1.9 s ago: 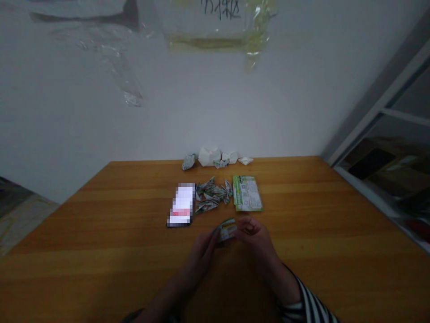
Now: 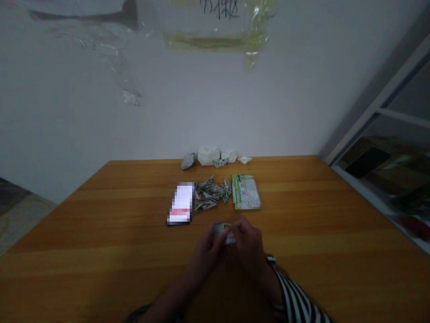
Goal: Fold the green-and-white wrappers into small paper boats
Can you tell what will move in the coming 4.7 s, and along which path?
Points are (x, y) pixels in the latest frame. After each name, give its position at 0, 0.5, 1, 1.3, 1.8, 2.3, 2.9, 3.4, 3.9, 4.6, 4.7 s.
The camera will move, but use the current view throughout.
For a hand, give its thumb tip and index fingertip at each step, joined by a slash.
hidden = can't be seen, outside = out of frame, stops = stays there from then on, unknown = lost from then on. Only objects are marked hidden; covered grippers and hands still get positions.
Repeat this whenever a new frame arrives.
green-and-white paper wrapper: (224, 234) (224, 233) (224, 232) (221, 227) (218, 223) (224, 245) (225, 250) (223, 227) (223, 227) (226, 236) (227, 235)
left hand: (226, 231)/(227, 229) (229, 237)/(228, 226) (225, 234)/(226, 233) (220, 229)/(221, 226) (216, 223)/(219, 224) (224, 231)/(231, 237) (233, 243)/(233, 236) (225, 238)/(224, 228) (222, 232)/(225, 228) (221, 230)/(228, 239) (221, 231)/(228, 238)
right hand: (234, 224)/(232, 233) (234, 224)/(233, 232) (225, 229)/(224, 225) (231, 223)/(227, 217) (227, 227)/(228, 216) (229, 228)/(228, 233) (232, 227)/(225, 225) (223, 237)/(218, 236) (225, 244)/(220, 235) (229, 231)/(228, 237) (230, 229)/(229, 236)

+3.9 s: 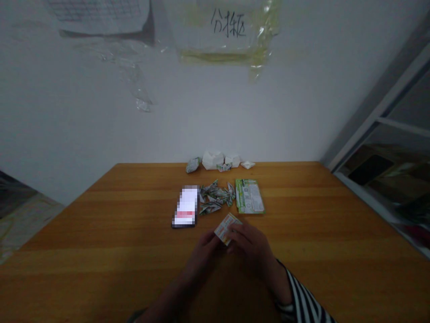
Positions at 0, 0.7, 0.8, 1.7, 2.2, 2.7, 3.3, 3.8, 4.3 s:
green-and-white paper wrapper: (227, 230) (230, 238) (231, 238) (230, 242) (232, 243) (237, 247) (238, 248) (235, 246) (235, 244)
left hand: (226, 234)/(230, 231) (226, 233)/(232, 241) (226, 234)/(233, 241) (228, 236)/(234, 247) (228, 235)/(230, 249) (234, 242)/(239, 255) (236, 245)/(241, 256) (234, 239)/(239, 251) (232, 238)/(240, 249)
right hand: (229, 246)/(225, 238) (233, 234)/(232, 240) (234, 233)/(234, 239) (234, 232)/(234, 240) (236, 233)/(236, 240) (237, 237)/(237, 243) (238, 237)/(238, 244) (237, 234)/(237, 241) (237, 233)/(236, 239)

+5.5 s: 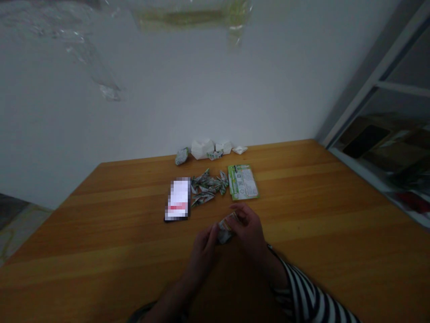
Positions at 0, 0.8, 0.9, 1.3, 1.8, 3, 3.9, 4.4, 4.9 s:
green-and-white paper wrapper: (226, 229) (224, 232) (223, 231) (220, 222) (223, 228) (214, 229) (211, 229) (214, 228) (216, 230)
left hand: (220, 224)/(224, 240) (221, 223)/(223, 240) (220, 222)/(223, 240) (211, 216)/(218, 216) (220, 224)/(221, 224) (213, 223)/(217, 217) (210, 217)/(211, 216) (212, 218)/(212, 217) (213, 220)/(214, 217)
right hand: (227, 219)/(230, 210) (222, 233)/(221, 206) (224, 234)/(222, 207) (231, 222)/(222, 221) (224, 224)/(222, 219) (224, 234)/(208, 225) (226, 232)/(210, 222) (221, 226)/(219, 222) (219, 227)/(218, 230)

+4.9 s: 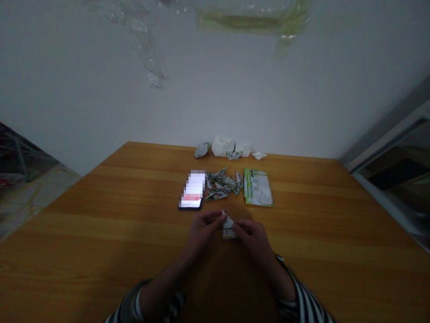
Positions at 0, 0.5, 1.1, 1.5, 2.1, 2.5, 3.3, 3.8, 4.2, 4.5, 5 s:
green-and-white paper wrapper: (228, 227) (230, 228) (229, 233) (229, 226) (237, 219) (243, 223) (233, 221) (235, 222) (236, 222) (236, 222) (235, 230)
left hand: (229, 217)/(228, 214) (231, 219)/(229, 221) (228, 216)/(228, 222) (232, 220)/(231, 227) (230, 226)/(236, 217) (233, 236)/(237, 221) (236, 222)/(223, 216) (228, 224)/(234, 213) (231, 220)/(231, 225) (235, 221)/(235, 223) (232, 225)/(233, 223)
right hand: (232, 225)/(229, 228) (232, 226)/(229, 229) (233, 227)/(231, 236) (233, 223)/(227, 227) (244, 227)/(237, 214) (244, 227)/(243, 223) (240, 220)/(243, 217) (240, 219)/(239, 220) (239, 219)/(233, 217) (240, 219)/(236, 225) (241, 227)/(235, 223)

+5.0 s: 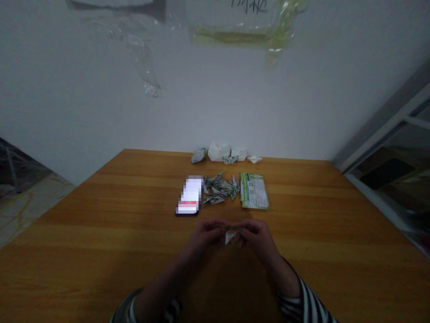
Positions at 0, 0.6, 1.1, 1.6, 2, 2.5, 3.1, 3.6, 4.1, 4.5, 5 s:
green-and-white paper wrapper: (232, 234) (229, 233) (230, 227) (227, 228) (229, 224) (228, 224) (230, 234) (231, 230) stops
left hand: (229, 229)/(230, 227) (229, 226)/(225, 236) (235, 238)/(235, 219) unknown
right hand: (238, 231)/(232, 227) (237, 230)/(229, 219) (237, 224)/(233, 224) (227, 231)/(226, 238) (228, 233)/(226, 218) (230, 230)/(226, 222) (235, 226)/(230, 217) (233, 245)/(230, 218) (236, 240)/(232, 215) (233, 240)/(231, 216) (236, 225)/(231, 219)

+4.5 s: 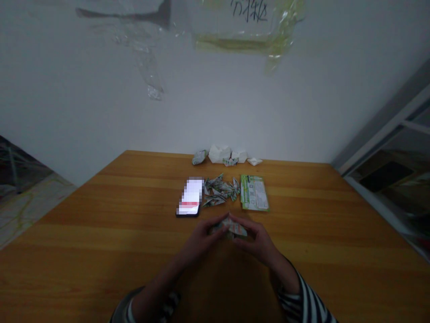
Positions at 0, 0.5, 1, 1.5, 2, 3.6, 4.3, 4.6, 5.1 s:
left hand: (228, 229)/(230, 214) (224, 220)/(227, 212) (221, 222)/(227, 226) (229, 231)/(229, 221) (227, 231)/(231, 234) (229, 236)/(235, 231) (231, 235)/(231, 210) (225, 231)/(231, 217) (226, 223)/(231, 213)
right hand: (234, 241)/(231, 217) (236, 226)/(231, 220) (236, 228)/(232, 218) (233, 234)/(231, 219) (237, 226)/(239, 231) (228, 235)/(231, 213) (241, 233)/(232, 229) (239, 231)/(229, 230) (231, 232)/(226, 226)

